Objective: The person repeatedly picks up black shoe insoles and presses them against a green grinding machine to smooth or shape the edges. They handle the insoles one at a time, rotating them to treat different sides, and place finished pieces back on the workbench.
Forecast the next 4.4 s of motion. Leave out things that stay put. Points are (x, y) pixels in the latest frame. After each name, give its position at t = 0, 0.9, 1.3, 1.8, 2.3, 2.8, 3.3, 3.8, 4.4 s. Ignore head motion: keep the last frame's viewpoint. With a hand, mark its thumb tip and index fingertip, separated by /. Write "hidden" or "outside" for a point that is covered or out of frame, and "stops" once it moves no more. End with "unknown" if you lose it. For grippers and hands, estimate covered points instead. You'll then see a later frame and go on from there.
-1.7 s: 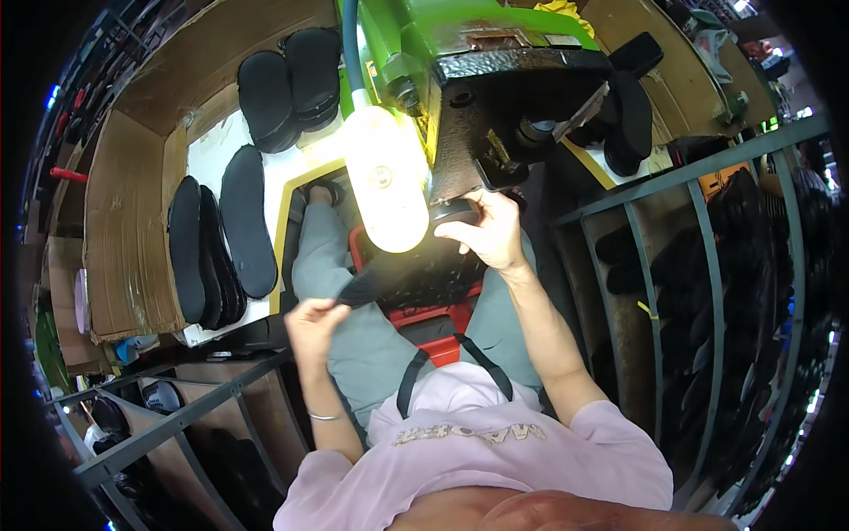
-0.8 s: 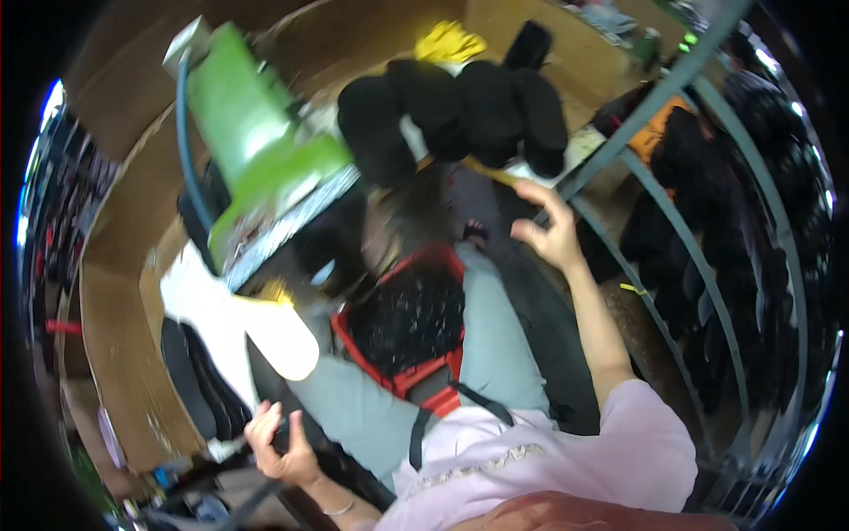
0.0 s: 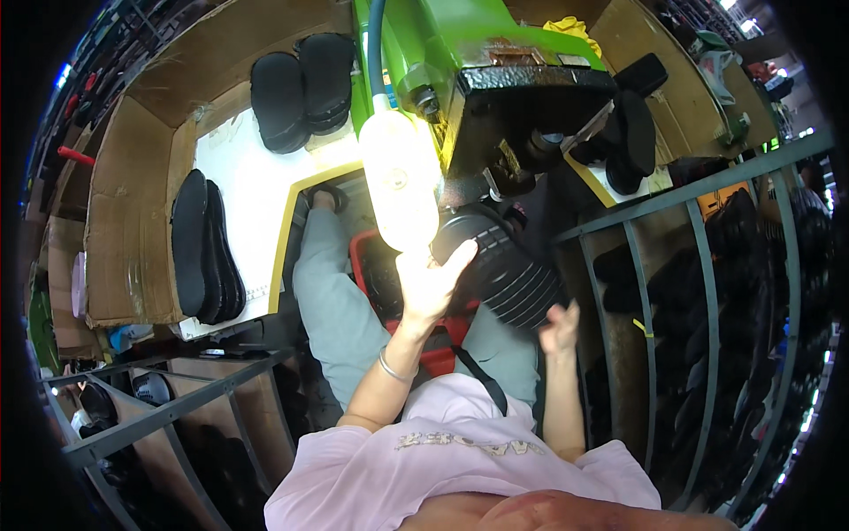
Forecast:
black shoe sole: (501, 269) (428, 270) (483, 267) (491, 234) (414, 272) (463, 265) (446, 277) (674, 166) (642, 135)
black shoe sole: (188, 243) (188, 243) (188, 243) (188, 243) (188, 243) (188, 243) (188, 243) (188, 243) (314, 287)
left hand: (468, 248)/(462, 230) (391, 327)/(386, 313) (468, 241)/(458, 234) (409, 260)/(395, 240) (370, 314)/(363, 308) (455, 284)/(444, 262) (414, 264)/(409, 260) (209, 279)/(175, 277) (330, 300)/(319, 298)
right hand: (549, 309)/(555, 277) (448, 244)/(462, 214) (471, 332)/(468, 304) (566, 206)/(567, 189) (441, 242)/(454, 226) (482, 252)/(488, 236) (441, 246)/(466, 228) (672, 179)/(691, 172) (489, 282)/(494, 231)

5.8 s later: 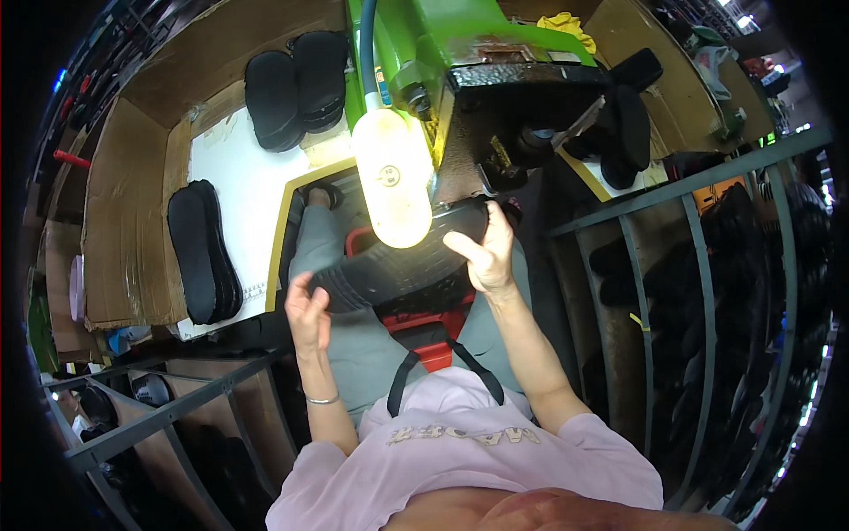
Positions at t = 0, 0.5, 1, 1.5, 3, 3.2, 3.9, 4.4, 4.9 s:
black shoe sole: (395, 263) (483, 261) (468, 233) (409, 272) (642, 129) (633, 128) stops
black shoe sole: (192, 254) (192, 254) (192, 254) (192, 254) (192, 254) (200, 239) (457, 301) (475, 271) (487, 226)
left hand: (329, 293)/(318, 271) (473, 237)/(467, 223) (396, 259)/(381, 240) (389, 312)/(382, 307) (221, 286)/(196, 268) (209, 291)/(205, 286) (434, 277)/(440, 259) (459, 242)/(445, 258) (419, 247)/(406, 224)
right hand: (447, 239)/(463, 206) (470, 330)/(463, 307) (545, 205)/(543, 187) (437, 235)/(451, 215) (616, 131)/(624, 118) (600, 153)/(606, 150) (474, 316)/(475, 297) (476, 338)/(475, 310) (554, 216)/(562, 196)

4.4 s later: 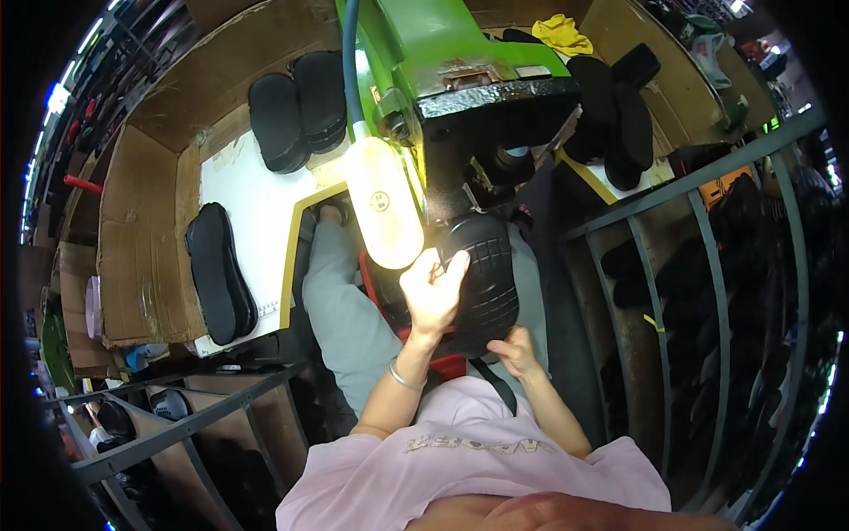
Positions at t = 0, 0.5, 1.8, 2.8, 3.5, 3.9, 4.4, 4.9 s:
black shoe sole: (480, 283) (489, 237) (483, 241) (673, 187) (631, 124) stops
black shoe sole: (214, 273) (214, 273) (214, 273) (214, 273) (396, 312) (478, 276) (504, 228) (400, 268)
left hand: (463, 255)/(450, 272) (424, 263)/(410, 241) (437, 252)/(421, 236) (243, 323)/(202, 299) (403, 320)/(376, 310) (471, 246)/(463, 242) (450, 249)/(439, 237) (324, 276)/(312, 257)
right hand: (487, 348)/(486, 320) (557, 223)/(564, 202) (555, 187)/(551, 176) (677, 216)/(703, 213) (481, 327)/(491, 255) (478, 338)/(474, 313) (577, 194)/(585, 168) (459, 242)/(473, 207)

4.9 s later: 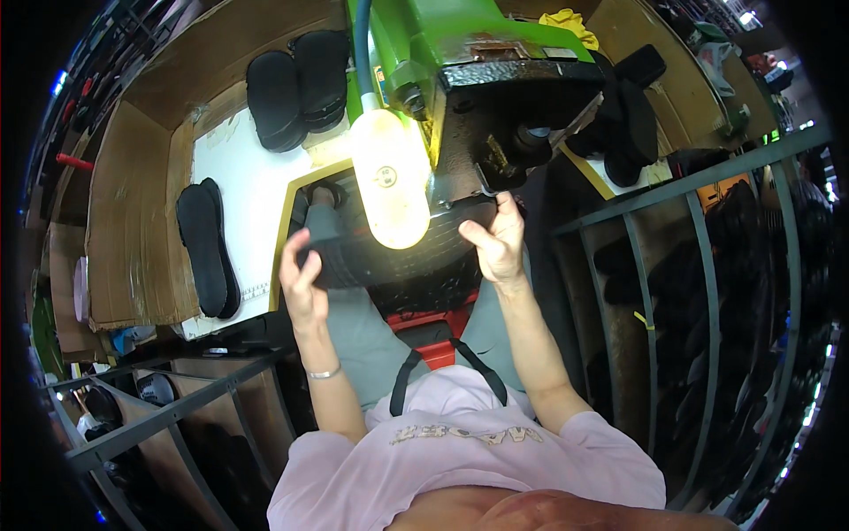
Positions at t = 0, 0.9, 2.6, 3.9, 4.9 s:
black shoe sole: (398, 250) (481, 239) (640, 122) hidden hidden
black shoe sole: (204, 251) (204, 251) (227, 291) (487, 269) (463, 235)
left hand: (318, 254)/(307, 235) (431, 247)/(413, 227) (227, 306)/(215, 303) (476, 254)/(459, 231) (387, 259)/(376, 242)
right hand: (460, 226)/(476, 192) (562, 239)/(561, 220) (463, 254)/(469, 215) (471, 341)/(467, 325) (538, 212)/(545, 187)

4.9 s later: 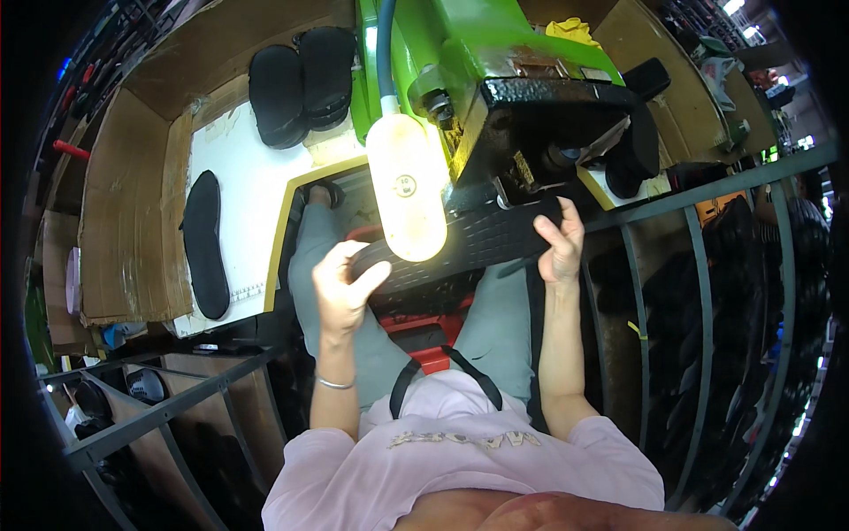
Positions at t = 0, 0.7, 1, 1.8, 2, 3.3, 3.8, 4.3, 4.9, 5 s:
black shoe sole: (464, 243) (470, 262) (490, 271) (406, 272) (443, 272) (648, 138) hidden hidden hidden hidden
black shoe sole: (204, 244) (204, 244) (204, 244) (204, 244) (204, 244) (482, 268) (530, 243) (451, 241) (444, 279) (471, 259)
left hand: (386, 265)/(375, 248) (463, 244)/(459, 229) (452, 262)/(443, 243) (338, 306)/(332, 303) (399, 321)/(387, 327) (483, 249)/(474, 247) (483, 251)/(468, 238) (383, 264)/(355, 231) (451, 266)/(443, 247) (470, 243)/(463, 235)
right hand: (538, 221)/(546, 197) (462, 282)/(469, 253) (541, 288)/(544, 279) (432, 243)/(455, 218) (435, 242)/(461, 218) (469, 334)/(468, 312) (590, 241)/(596, 219) (528, 205)/(540, 184) (452, 240)/(470, 216) (476, 251)/(490, 227)

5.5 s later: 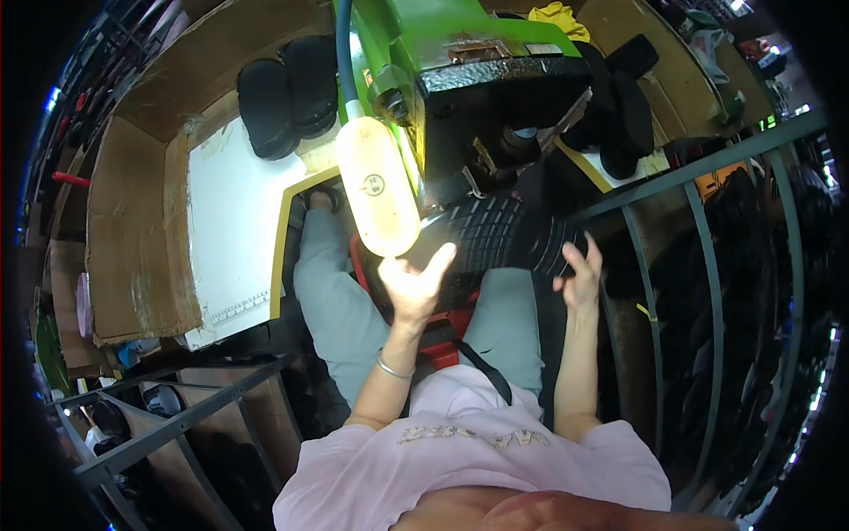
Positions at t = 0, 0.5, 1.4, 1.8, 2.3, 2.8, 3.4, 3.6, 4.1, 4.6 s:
black shoe sole: (494, 236) (415, 262) (460, 257) (424, 293) (396, 295) (357, 298) (396, 302) (384, 310) (415, 311) (299, 213)
stack of black soles: (267, 109) (267, 109) (267, 109) (267, 109) (270, 94) (265, 95) (216, 199) (199, 263) (190, 260) (190, 260)
stack of black soles: (310, 86) (310, 86) (310, 86) (310, 86) (310, 86) (310, 86) (310, 86) (310, 86) (314, 73) (172, 211)
left hand: (450, 251)/(431, 230) (327, 281)/(321, 271) (457, 239)/(452, 231) (399, 266)/(413, 259) (300, 94)/(268, 97) (299, 93)/(291, 91) (226, 203)/(236, 201) (199, 267)/(185, 258) (335, 81)/(337, 80) (181, 225)/(190, 215)
right hand: (568, 245)/(568, 229) (478, 226)/(487, 193) (482, 226)/(506, 209) (442, 291)/(441, 266) (436, 302)/(433, 292) (403, 299)/(398, 288) (427, 303)/(426, 295) (418, 310)/(414, 300) (452, 316)/(452, 308) (357, 254)/(342, 247)

